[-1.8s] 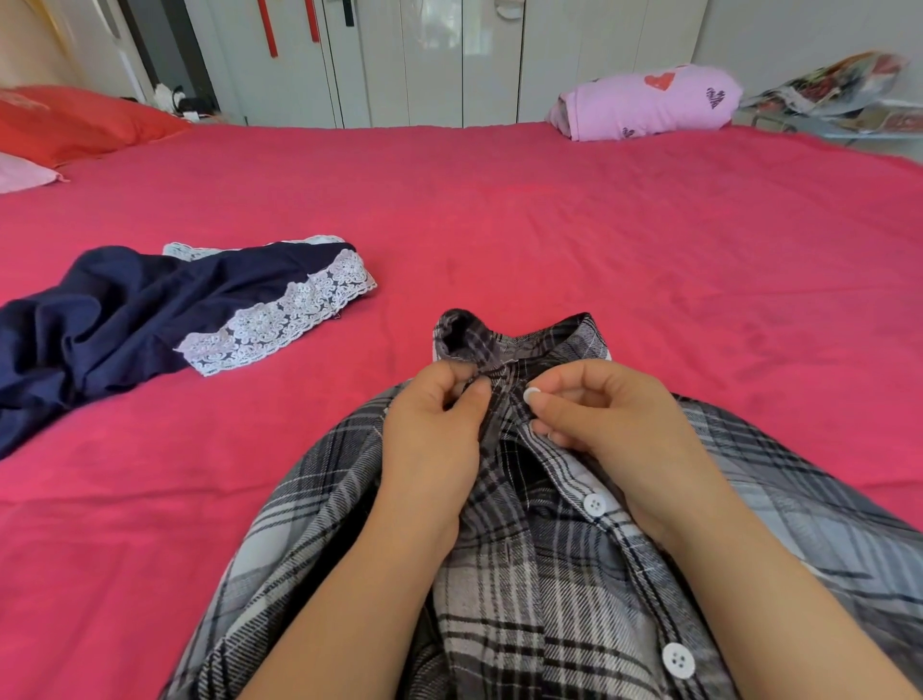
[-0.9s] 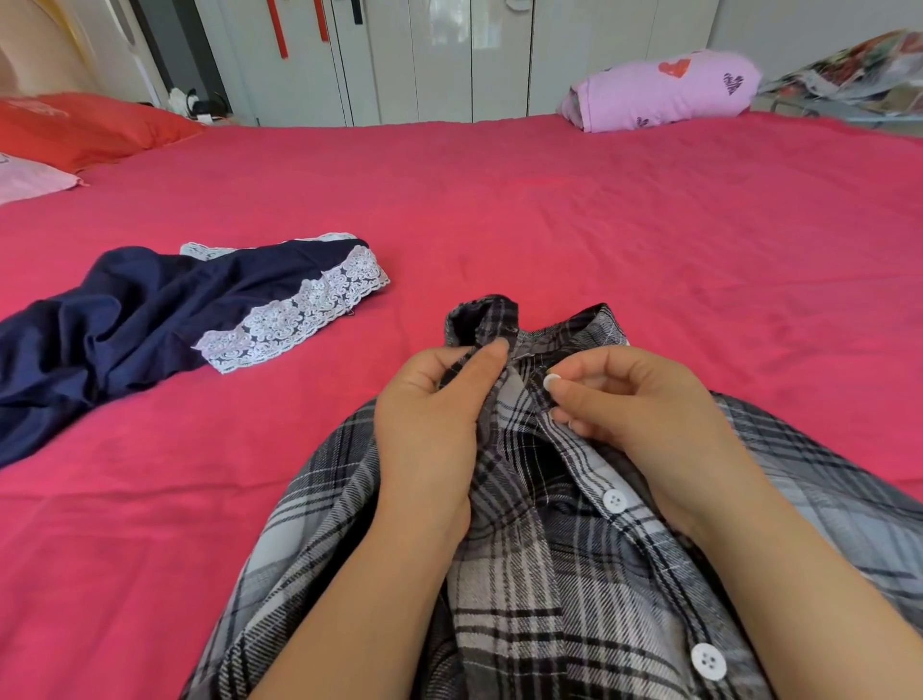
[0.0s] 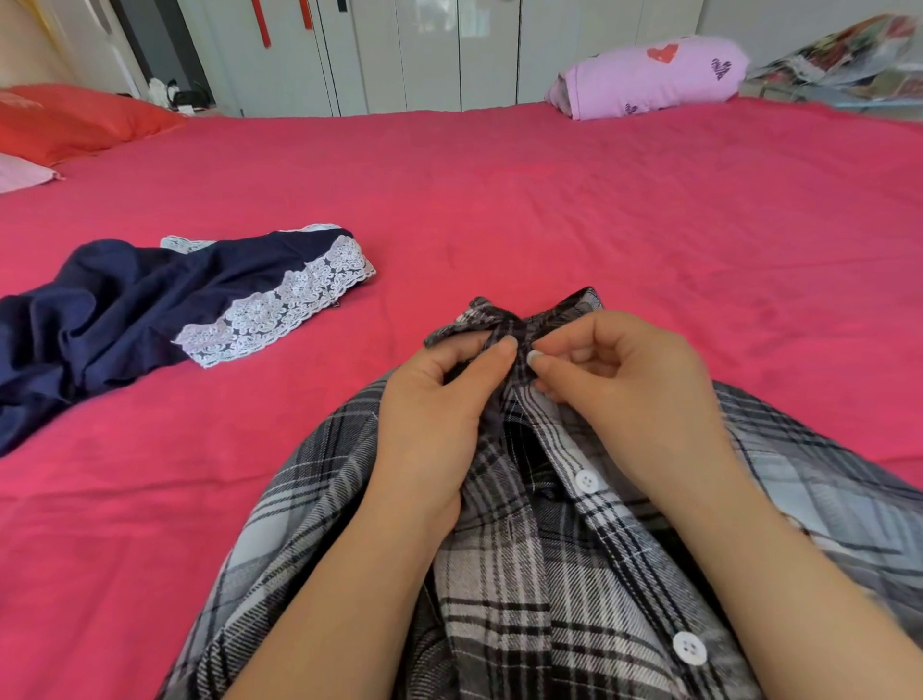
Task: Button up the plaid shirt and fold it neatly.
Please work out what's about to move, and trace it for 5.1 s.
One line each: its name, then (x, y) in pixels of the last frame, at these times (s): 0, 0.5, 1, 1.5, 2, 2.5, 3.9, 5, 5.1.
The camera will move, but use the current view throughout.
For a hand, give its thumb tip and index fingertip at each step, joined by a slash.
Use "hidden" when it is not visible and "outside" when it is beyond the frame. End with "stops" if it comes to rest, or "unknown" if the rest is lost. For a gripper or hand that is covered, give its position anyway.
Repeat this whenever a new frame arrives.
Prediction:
black and gray plaid shirt: (541, 592) (544, 594) (542, 596) (540, 602) (535, 598) (532, 596) (536, 602) (576, 687) (573, 684)
left hand: (517, 342)/(529, 339) (530, 345)/(541, 345) (538, 338)/(548, 344) (523, 347)/(527, 353) (515, 370)/(541, 359) (522, 364)/(530, 367) (511, 367)/(527, 389) (543, 472)/(558, 471) (542, 474)/(553, 477)
right hand: (522, 357)/(533, 356) (540, 360)/(533, 352) (538, 366)/(537, 364) (523, 369)/(528, 374) (534, 368)/(540, 379) (517, 356)/(521, 362) (531, 375)/(544, 352) (561, 504)/(572, 503) (560, 503)/(574, 510)

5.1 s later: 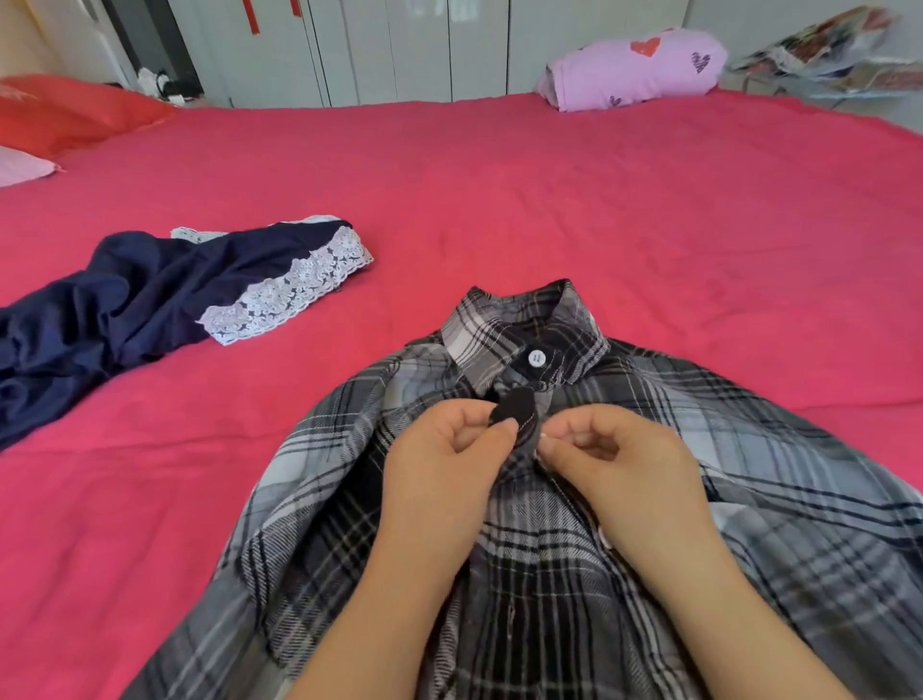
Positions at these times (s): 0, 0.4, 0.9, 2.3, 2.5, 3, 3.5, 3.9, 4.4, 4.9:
black and gray plaid shirt: (537, 570) (532, 587) (534, 592) (536, 589) (535, 594) (550, 613) (545, 612) (538, 623) outside outside
left hand: (515, 418)/(523, 419) (532, 428)/(526, 416) (521, 431)/(548, 423) (539, 429)/(547, 435) (527, 434)/(534, 439) (609, 544)/(532, 500) (510, 522)/(510, 525) (516, 522)/(532, 532) (535, 586)/(544, 599) (536, 641)/(541, 613)
right hand: (531, 443)/(540, 444) (526, 439)/(529, 438) (529, 444)/(538, 431) (536, 444)/(546, 414) (529, 446)/(539, 417) (587, 575)/(583, 554) (560, 578)/(568, 557) (534, 559)/(550, 557) (558, 606)/(568, 604) (573, 662)/(589, 643)

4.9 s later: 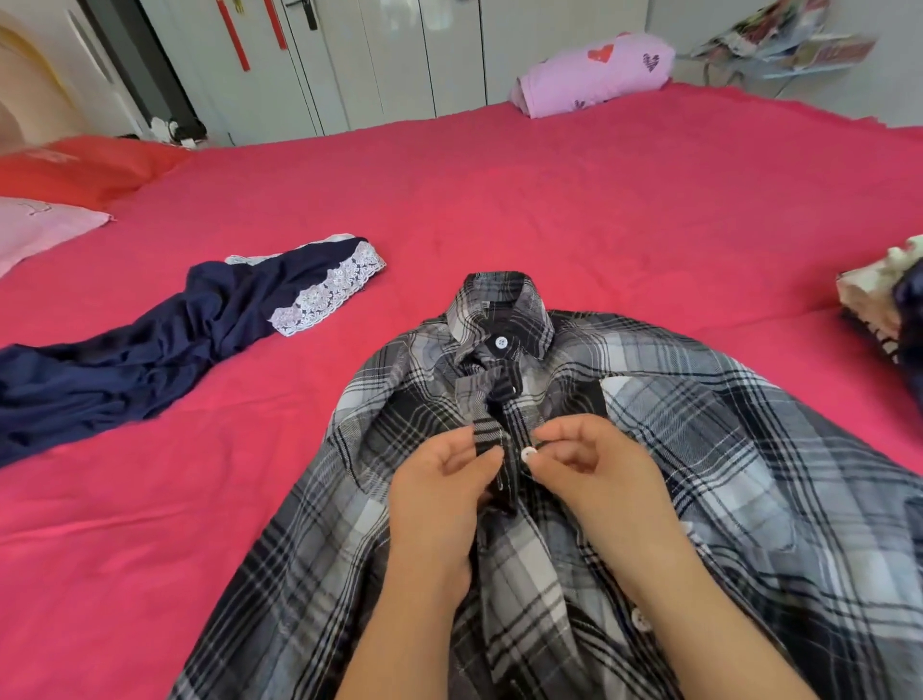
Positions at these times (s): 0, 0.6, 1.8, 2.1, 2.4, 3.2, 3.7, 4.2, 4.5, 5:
black and gray plaid shirt: (519, 505) (526, 517) (531, 520) (533, 516) (527, 517) (531, 519) (532, 522) (539, 523) (543, 525) (530, 521)
left hand: (502, 445)/(501, 424) (519, 470)/(505, 422) (482, 480)/(480, 492) (493, 457)/(501, 469) (462, 446)/(474, 453) (517, 465)/(538, 460) (512, 452)/(529, 463) (534, 461)/(533, 459) (524, 448)/(533, 464) (499, 441)/(516, 472)
right hand: (521, 451)/(527, 437) (531, 459)/(529, 449) (540, 465)/(537, 454) (544, 463)/(542, 450) (539, 461)/(538, 446) (523, 466)/(527, 456) (517, 474)/(524, 458) (527, 449)/(530, 449) (527, 456)/(529, 431) (528, 449)/(524, 428)

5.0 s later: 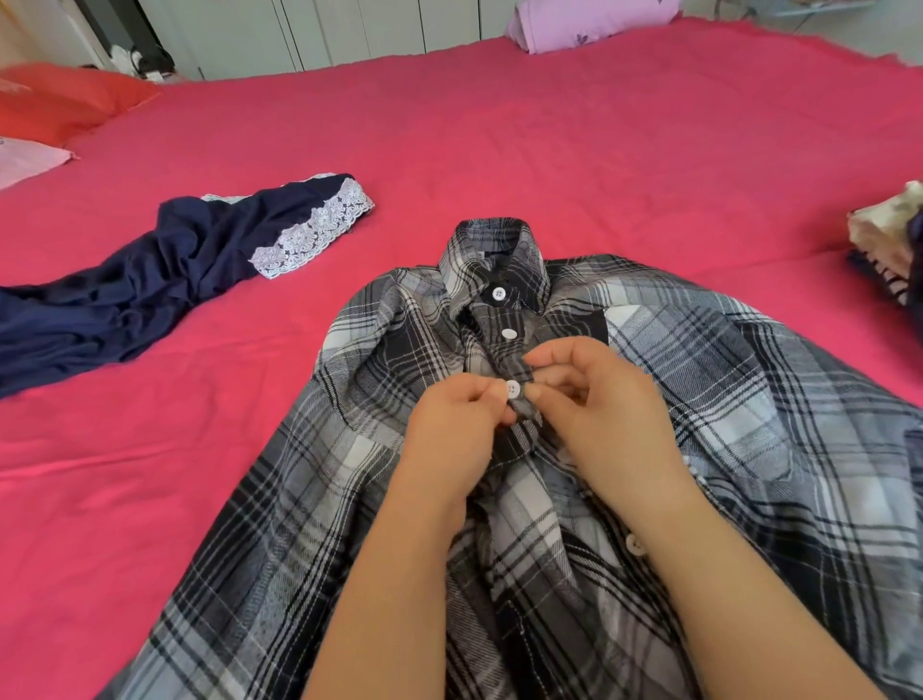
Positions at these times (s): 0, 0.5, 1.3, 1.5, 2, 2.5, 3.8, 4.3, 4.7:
black and gray plaid shirt: (526, 455) (537, 483) (529, 505) (527, 506) (541, 509) (547, 507) (546, 579) (556, 621) (552, 590)
left hand: (495, 376)/(513, 406) (511, 449)/(497, 466) (521, 478)/(520, 436) (517, 480)/(539, 451) (544, 471)/(562, 445) (536, 458)/(514, 432) (501, 575)/(496, 574) outside (554, 699)/(506, 620)
right hand: (526, 383)/(523, 361) (568, 454)/(563, 464) (519, 477)/(524, 472) (527, 482)/(534, 475) (539, 456)/(548, 454) (558, 468)/(548, 436) (567, 635)/(568, 665) (588, 668)/(586, 684) (587, 650)/(587, 655)

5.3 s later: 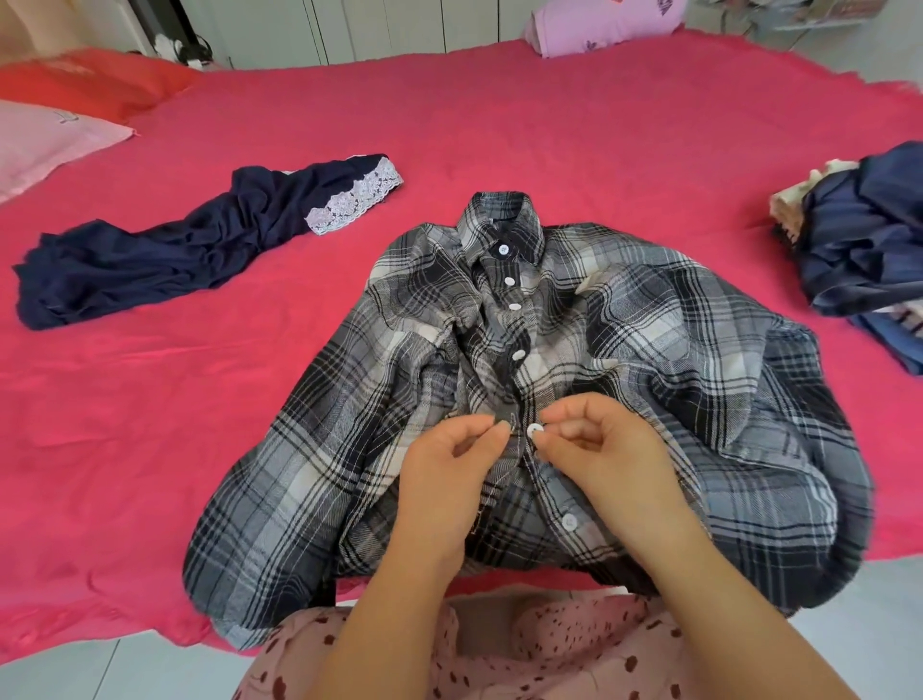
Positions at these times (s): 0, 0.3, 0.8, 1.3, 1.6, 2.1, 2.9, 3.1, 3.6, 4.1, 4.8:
black and gray plaid shirt: (522, 390) (522, 391) (525, 393) (529, 391) (528, 390) (531, 391) (531, 410) (530, 409) (532, 411) stops
left hand: (508, 422)/(504, 417) (519, 429)/(522, 421) (525, 438)/(531, 422) (524, 418)/(536, 414) (541, 434)/(544, 442) (539, 428)/(540, 448) (505, 500)/(487, 472) (510, 512)/(497, 478) (525, 530)/(522, 503) (503, 525)/(530, 510) (541, 514)/(558, 517)
right hand: (527, 432)/(533, 419) (528, 435)/(526, 426) (530, 433)/(532, 425) (527, 437)/(535, 426) (530, 411)/(532, 415) (538, 415)/(545, 413) (558, 507)/(559, 511) (536, 532)/(542, 537) (529, 535)/(545, 519) (528, 532)/(549, 525) (545, 501)/(556, 484)

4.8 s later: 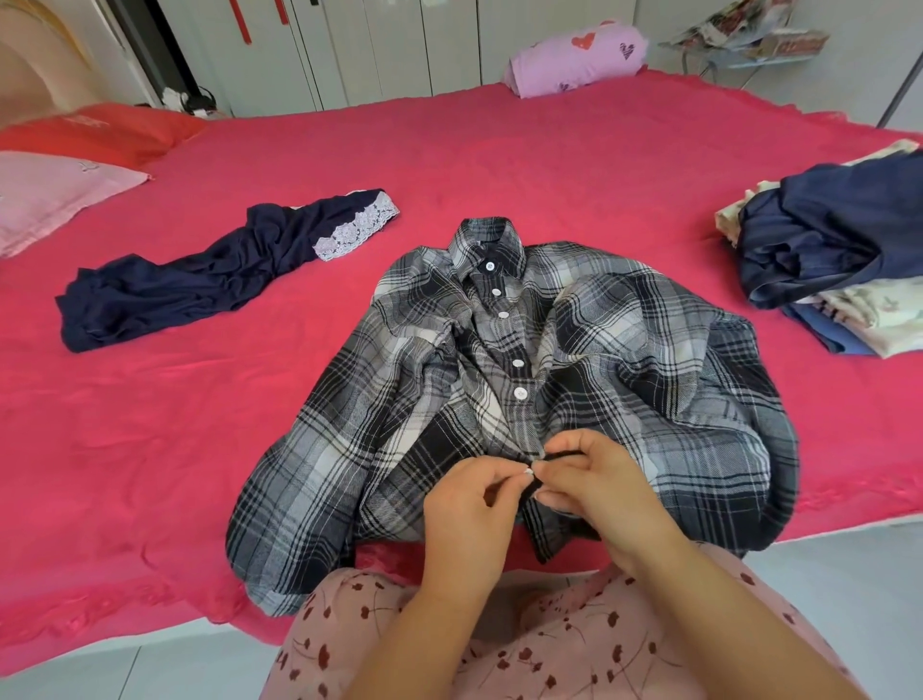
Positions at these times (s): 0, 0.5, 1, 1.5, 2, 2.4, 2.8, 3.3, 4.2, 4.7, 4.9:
black and gray plaid shirt: (519, 390) (518, 386) (528, 378) (527, 362) (514, 364) (506, 343) (477, 287) (482, 293) (488, 290) (495, 277) (498, 286)
left hand: (525, 471)/(538, 469) (521, 427)/(527, 433) (516, 356)/(509, 350) (494, 325)/(486, 299) (401, 273)/(391, 265) (413, 265)/(401, 272) (342, 176)/(341, 178) (390, 210)/(390, 200) (478, 374)/(446, 310) (369, 351)/(382, 352) (336, 353)/(355, 339)
right hand: (529, 463)/(538, 448) (537, 432)/(539, 410) (574, 342)/(555, 326) (568, 332)/(563, 325) (605, 278)/(600, 272) (549, 252)/(561, 239) (570, 162)/(580, 172) (550, 204)/(554, 190) (566, 360)/(568, 315) (700, 352)/(664, 323) (741, 338)/(701, 308)

